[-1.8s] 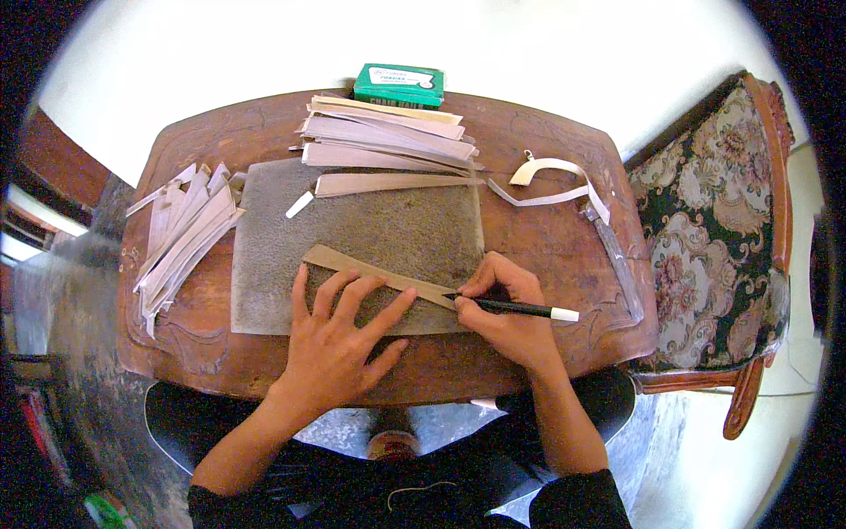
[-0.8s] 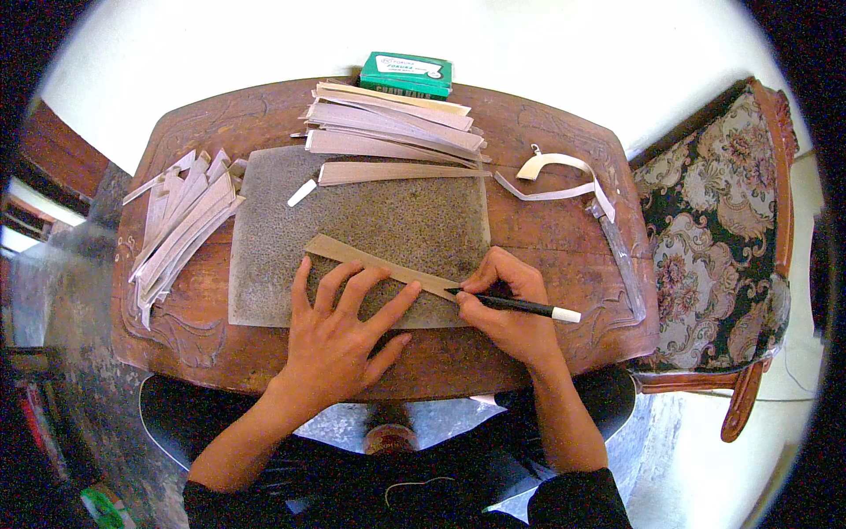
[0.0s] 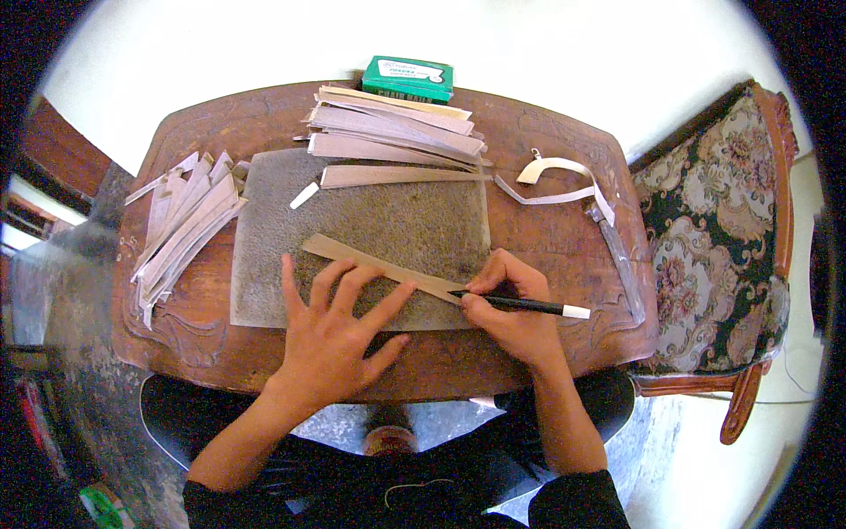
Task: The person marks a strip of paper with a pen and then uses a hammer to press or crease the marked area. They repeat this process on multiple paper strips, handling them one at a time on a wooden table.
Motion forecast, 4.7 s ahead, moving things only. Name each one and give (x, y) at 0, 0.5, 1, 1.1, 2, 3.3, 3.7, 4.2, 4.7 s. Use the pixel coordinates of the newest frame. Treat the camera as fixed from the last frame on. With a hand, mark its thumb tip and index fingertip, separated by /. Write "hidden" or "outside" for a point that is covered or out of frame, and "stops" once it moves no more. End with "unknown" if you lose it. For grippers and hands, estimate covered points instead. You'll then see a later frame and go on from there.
black marker pen with white end: (521, 303) (510, 303) (509, 302) (508, 302) (517, 298) (500, 302) (499, 301) (517, 301) (508, 307)
tan tapered strip: (382, 268) (375, 262) (374, 263) (374, 263) (375, 263) hidden (363, 256) stops
right hand: (464, 300)/(483, 292) (455, 297)/(472, 288) (455, 295)/(473, 287) (454, 295)/(472, 288) (459, 295)/(475, 288) (446, 294)/(464, 284) (444, 294)/(464, 285) (457, 292)/(475, 285) (452, 296)/(470, 289)

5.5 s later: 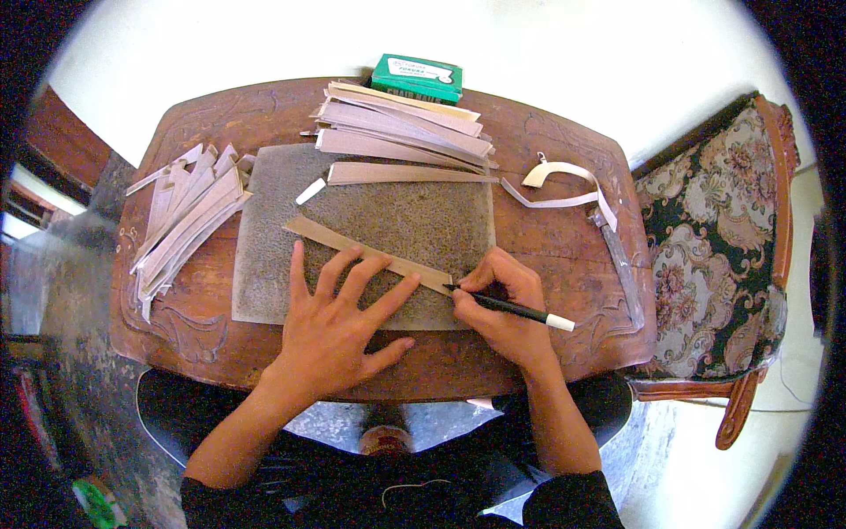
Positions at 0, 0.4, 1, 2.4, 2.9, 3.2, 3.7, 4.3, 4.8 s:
black marker pen with white end: (510, 307) (524, 233) (452, 237) (464, 257) (464, 257) (464, 257) (469, 216) (460, 232) (455, 235)
white pen cap: (311, 190) (311, 190) (311, 190) (311, 190) (311, 190) (314, 189) (359, 229) (369, 251) (365, 247)
tan tapered strip: (369, 254) (368, 255) (357, 255) (412, 110) (406, 127) stops
left hand: (405, 343)/(414, 281) (407, 340)/(416, 279) (295, 250)/(302, 215) (334, 118)/(340, 98) (308, 157)/(305, 138) (318, 198)/(308, 188) (356, 238)/(354, 222) (366, 261)/(366, 243) (360, 259)/(363, 240)
right hand: (457, 295)/(476, 288) (486, 255)/(494, 271) (454, 278)/(465, 257) (484, 118)/(481, 111) (503, 149)/(508, 129) (496, 215)/(499, 194) (464, 224)/(468, 209) (459, 232)/(469, 222) (460, 232)/(471, 226)

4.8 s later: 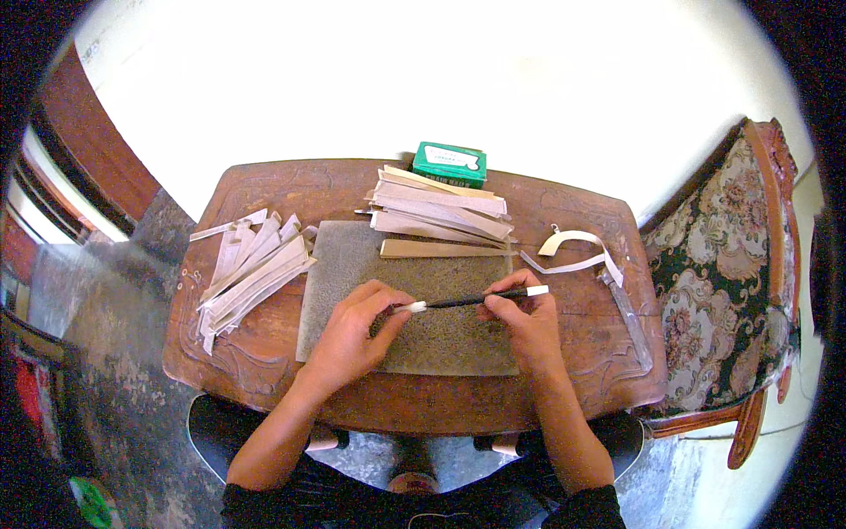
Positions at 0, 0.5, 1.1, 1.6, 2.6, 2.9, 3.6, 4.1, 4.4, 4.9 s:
black marker pen with white end: (481, 299) (463, 314) (455, 322) (438, 269) (450, 180) (455, 184) hidden hidden hidden hidden
white pen cap: (412, 308) (414, 318) (409, 325) (383, 262) (416, 174) hidden hidden hidden hidden hidden
thin metal hole punch: hidden hidden hidden hidden hidden hidden (368, 215) (341, 186) (346, 164) (351, 167)
left hand: (407, 317)/(409, 303) (403, 325)/(412, 312) (408, 329)/(410, 319) (382, 266)/(383, 258) (406, 173)/(403, 167) (375, 166)/(378, 162) (357, 220)/(361, 213) (317, 178)/(321, 175) (329, 161)/(326, 163) (327, 166)/(329, 170)
right hand: (486, 297)/(494, 291) (472, 317)/(478, 311) (466, 326)/(471, 322) (479, 282)/(477, 267) (484, 191)/(488, 184) (491, 190)/(494, 185) (400, 165)/(406, 162) (412, 175)/(414, 165) (411, 171)/(411, 168) (417, 182)/(404, 175)

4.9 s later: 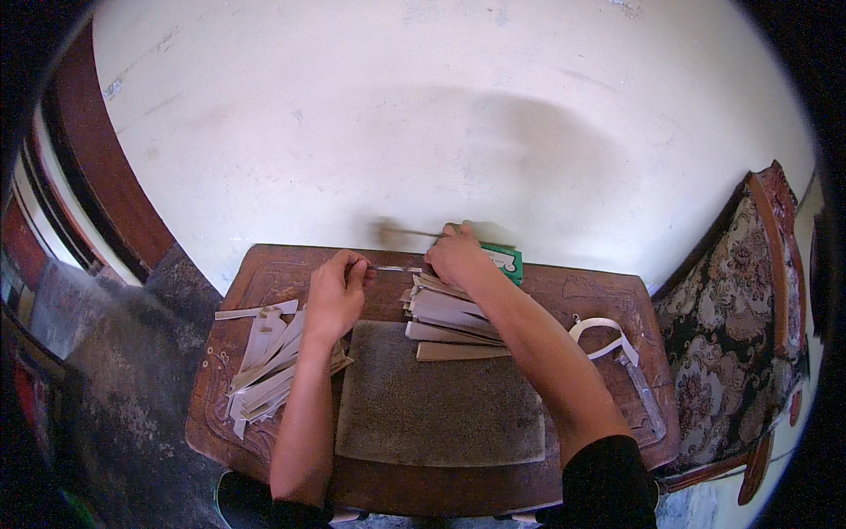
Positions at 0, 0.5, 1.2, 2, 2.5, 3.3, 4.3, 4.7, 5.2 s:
tan tapered strip with cream side: hidden hidden (464, 380) (464, 380) (470, 387) (437, 391) (472, 444) (474, 440) (470, 434)
dark hammer: hidden hidden (474, 209) (515, 409) (515, 409) (521, 369) stops
thin metal hole punch: (389, 268) (382, 271) (390, 273) (428, 446) stops
left hand: (363, 263)/(364, 267) (358, 265)/(361, 270) (356, 268)/(361, 273) (403, 409)/(404, 403) (429, 376)/(430, 359) (392, 389)/(386, 381) (454, 402)/(452, 397) (432, 404)/(428, 385) (411, 433)/(421, 422)
right hand: (444, 273)/(431, 265) (435, 252)/(430, 252) (488, 197)/(486, 182) (521, 392)/(512, 376) (508, 427)/(529, 402) (513, 373)/(533, 367) (472, 450)/(467, 438) (489, 438)/(485, 418) (489, 438)/(480, 420)

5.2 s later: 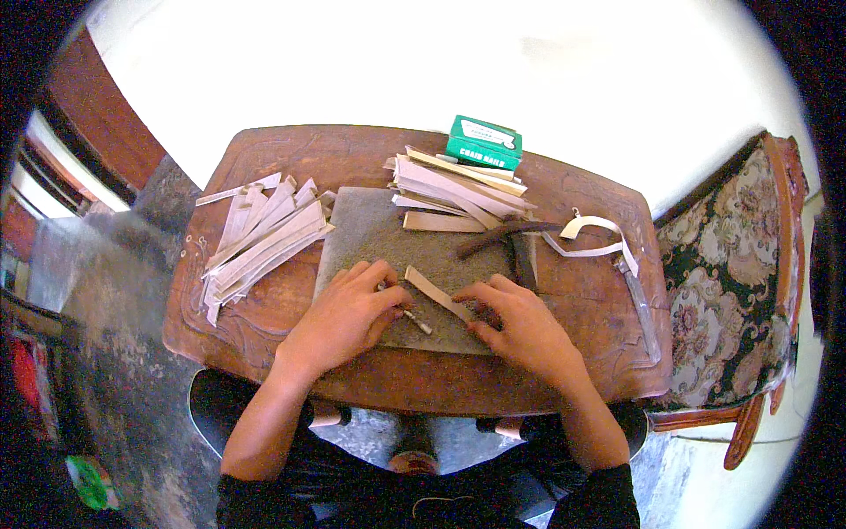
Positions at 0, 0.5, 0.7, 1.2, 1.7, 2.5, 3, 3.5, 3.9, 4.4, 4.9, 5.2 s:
dark hammer: (520, 251) (520, 251) (520, 251) (520, 251) (520, 252) (499, 220) (484, 227) (471, 245) (496, 253) (504, 253) (492, 255) (486, 257)
thin metal hole punch: (411, 316) (402, 247) (402, 246) (407, 255) (408, 262) (406, 266) (410, 263) stops
left hand: (392, 313)/(403, 300) (403, 260)/(398, 252) (404, 261)/(398, 254) (404, 270)/(405, 259) (408, 274)/(411, 258) (413, 275)/(415, 256) (413, 273)/(416, 257) (413, 273)/(416, 254) (411, 272)/(413, 258) (403, 266)/(405, 263) stops
right hand: (477, 325)/(468, 304) (478, 329)/(460, 313) (478, 329)/(458, 313) (477, 330)/(459, 311) (514, 270)/(538, 259) (487, 265)/(511, 225) (476, 278)/(496, 227) (471, 287)/(489, 244) (484, 297)/(503, 258) (494, 276)/(483, 270) (481, 280)/(476, 279) (475, 285)/(474, 284)

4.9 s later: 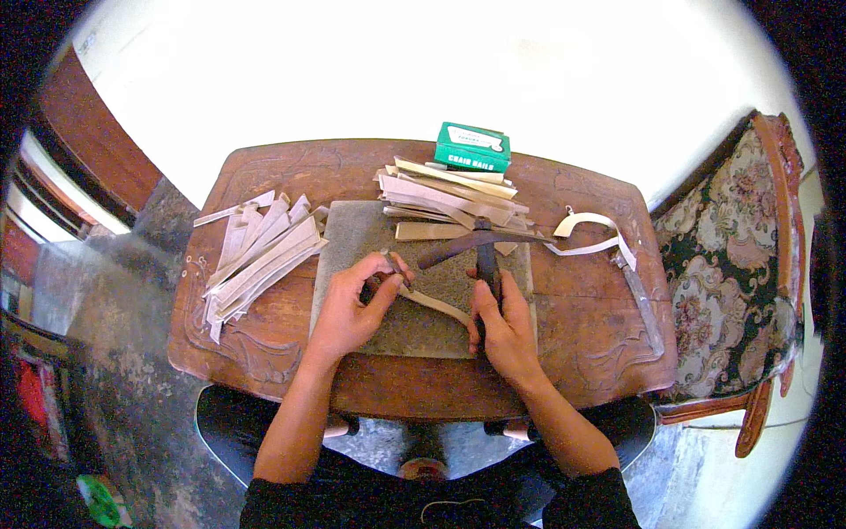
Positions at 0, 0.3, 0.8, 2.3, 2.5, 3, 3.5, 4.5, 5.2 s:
dark hammer: (485, 259) (480, 262) (479, 261) (459, 263) (479, 256) (467, 259) (493, 264) (513, 243) (498, 255)
thin metal hole punch: (398, 268) (399, 270) (400, 272) (417, 285) (417, 283) (416, 283) (403, 275) (419, 281) (424, 283)
left hand: (399, 280)/(402, 274) (398, 281)/(404, 272) (399, 283)/(406, 271) (409, 296)/(415, 282) (409, 297)/(414, 281) (407, 296)/(413, 284) (402, 289)/(406, 281) (415, 295)/(419, 282) (417, 298)/(420, 280)
right hand: (476, 285)/(471, 284) (470, 290)/(469, 289) (469, 289)/(468, 286) (464, 310)/(479, 266) (468, 308)/(486, 265) (465, 305)/(477, 276) (489, 279)/(467, 283) (505, 275)/(496, 270) (483, 307)/(499, 264)

